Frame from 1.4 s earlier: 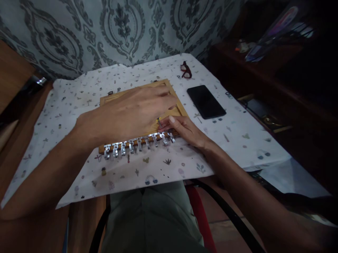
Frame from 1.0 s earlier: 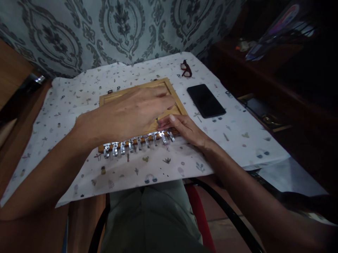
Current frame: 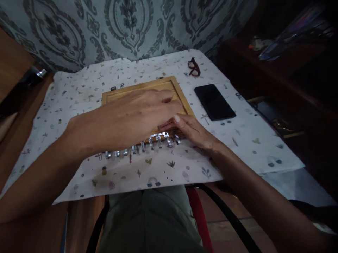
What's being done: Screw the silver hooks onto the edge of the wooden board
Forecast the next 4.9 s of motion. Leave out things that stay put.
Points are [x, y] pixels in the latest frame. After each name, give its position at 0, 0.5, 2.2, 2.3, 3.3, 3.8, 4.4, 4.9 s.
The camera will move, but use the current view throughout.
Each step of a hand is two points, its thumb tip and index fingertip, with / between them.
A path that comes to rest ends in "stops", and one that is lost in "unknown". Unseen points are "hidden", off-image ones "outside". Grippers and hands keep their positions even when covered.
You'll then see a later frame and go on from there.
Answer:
left hand: [162, 115]/[165, 124] [166, 113]/[159, 129] [172, 117]/[171, 126] [173, 117]/[172, 125] [164, 116]/[171, 119] [173, 116]/[169, 126] [171, 117]/[177, 131] [163, 112]/[161, 124]

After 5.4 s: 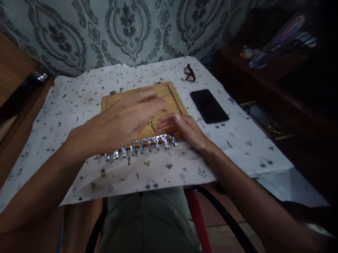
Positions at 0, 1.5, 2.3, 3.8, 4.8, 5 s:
yellow and black screwdriver: [150, 122] [154, 108] [157, 120] [103, 133] [97, 136] [95, 136]
left hand: [153, 114]/[163, 121] [139, 127]/[139, 112] [126, 135]/[129, 129] [110, 164]/[110, 139] [108, 163]/[110, 142] [108, 162]/[110, 142]
right hand: [175, 113]/[160, 123] [141, 121]/[153, 110] [151, 121]/[156, 118] [98, 137]/[102, 131] [92, 136]/[96, 132] [90, 136]/[95, 132]

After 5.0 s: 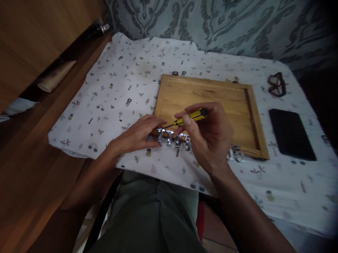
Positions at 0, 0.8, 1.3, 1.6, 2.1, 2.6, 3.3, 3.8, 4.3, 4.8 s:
yellow and black screwdriver: [186, 119] [184, 118] [184, 116] [178, 115] [177, 115] [177, 115] [176, 116] [199, 118] [200, 120] [195, 119]
left hand: [165, 147]/[168, 126] [167, 147]/[168, 132] [166, 148]/[167, 131] [167, 147]/[166, 133] [167, 147]/[166, 134] [166, 146]/[166, 133] [167, 146]/[165, 134] [176, 151]/[176, 119] [173, 149]/[175, 121] [174, 149]/[174, 131]
right hand: [181, 117]/[185, 113] [184, 112]/[181, 112] [180, 109]/[187, 114] [184, 108]/[176, 101] [175, 110]/[174, 106] [174, 111]/[177, 109] [175, 113]/[171, 107] [201, 113]/[201, 104] [200, 116]/[201, 109] [195, 114]/[195, 109]

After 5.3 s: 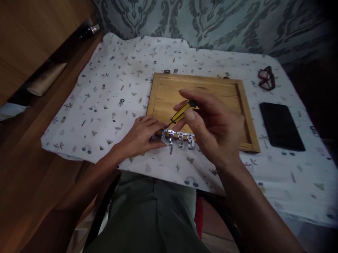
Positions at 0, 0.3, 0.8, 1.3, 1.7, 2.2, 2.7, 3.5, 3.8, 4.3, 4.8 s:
yellow and black screwdriver: [180, 115] [182, 117] [197, 117] [197, 118] [191, 119] [193, 120] [195, 119] [195, 122] [218, 121] [217, 123] [215, 125]
left hand: [169, 147]/[166, 130] [169, 146]/[166, 130] [172, 148]/[167, 128] [180, 146]/[168, 133] [180, 147]/[168, 133] [178, 146]/[167, 134] [178, 146]/[167, 133] [176, 147]/[168, 133] [181, 151]/[171, 132] [183, 150]/[177, 134] [184, 149]/[177, 134]
right hand: [181, 112]/[177, 100] [186, 115]/[178, 106] [202, 110]/[198, 100] [199, 112]/[199, 103] [193, 114]/[191, 107] [193, 114]/[193, 109] [194, 113]/[193, 107] [188, 119]/[198, 118] [222, 110]/[224, 114] [218, 113]/[222, 117] [202, 122]/[223, 121]

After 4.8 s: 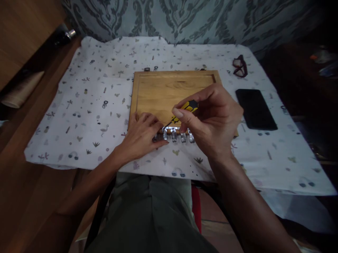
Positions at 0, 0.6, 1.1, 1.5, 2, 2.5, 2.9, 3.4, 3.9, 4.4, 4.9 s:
yellow and black screwdriver: [180, 115] [181, 113] [197, 113] [201, 114] [198, 114] [200, 114] [219, 113] [219, 117] [217, 117] [214, 118] [242, 118]
left hand: [169, 143]/[162, 129] [168, 143]/[160, 130] [171, 143]/[163, 128] [179, 146]/[170, 131] [176, 142]/[170, 130] [177, 142]/[170, 131] [178, 144]/[169, 131] [187, 142]/[180, 132] [185, 140]/[180, 131] [185, 141]/[178, 131] [188, 142]/[180, 131]
right hand: [167, 113]/[188, 111] [177, 111]/[185, 106] [198, 104]/[201, 100] [199, 109]/[205, 103] [198, 105]/[202, 104] [201, 109]/[201, 98] [221, 106]/[223, 101] [219, 111]/[225, 105] [216, 112]/[217, 107] [214, 111]/[222, 112] [250, 105]/[258, 109]

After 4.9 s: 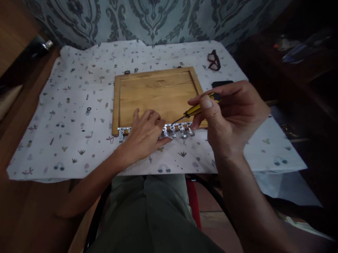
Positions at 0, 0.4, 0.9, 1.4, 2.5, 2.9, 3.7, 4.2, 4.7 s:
yellow and black screwdriver: [196, 109] [276, 110] [263, 126] [245, 119] [206, 110] [198, 109] [190, 105] [189, 110] [189, 109]
left hand: [170, 138]/[162, 128] [160, 130]/[158, 126] [155, 136]/[152, 127] [177, 138]/[169, 125] [176, 135]/[169, 129] stops
right hand: [197, 97]/[209, 100] [317, 97]/[320, 101] [309, 123]/[286, 123] [273, 113]/[261, 109] [215, 104]/[211, 99] [203, 101]/[200, 101] [208, 56]/[196, 100] [212, 63]/[206, 102] [231, 56]/[203, 104]

